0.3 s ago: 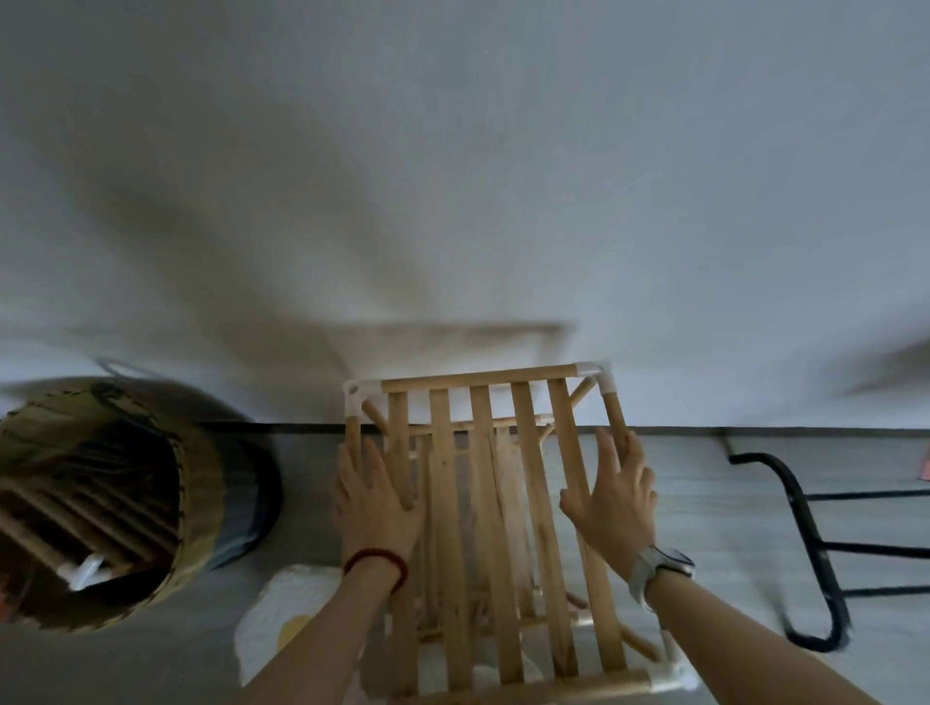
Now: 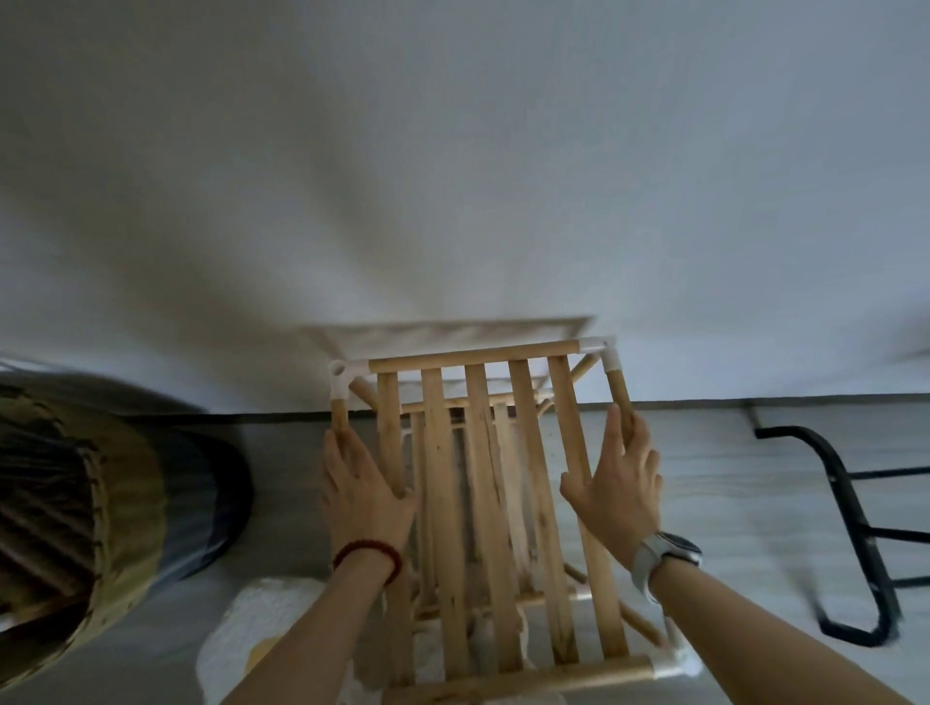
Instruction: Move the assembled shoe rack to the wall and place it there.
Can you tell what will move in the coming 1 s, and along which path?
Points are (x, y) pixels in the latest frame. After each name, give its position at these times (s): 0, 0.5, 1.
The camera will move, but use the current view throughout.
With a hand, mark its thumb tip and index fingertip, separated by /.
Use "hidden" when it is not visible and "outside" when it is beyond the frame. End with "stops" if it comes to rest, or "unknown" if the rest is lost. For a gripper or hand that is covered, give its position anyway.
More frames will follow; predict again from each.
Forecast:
wooden slatted shoe rack: (493, 509) (493, 473) (488, 476)
left hand: (411, 483)/(339, 422) (418, 443)/(361, 384) (396, 443)/(354, 394)
right hand: (561, 475)/(612, 405) (563, 448)/(609, 386) (575, 449)/(617, 402)

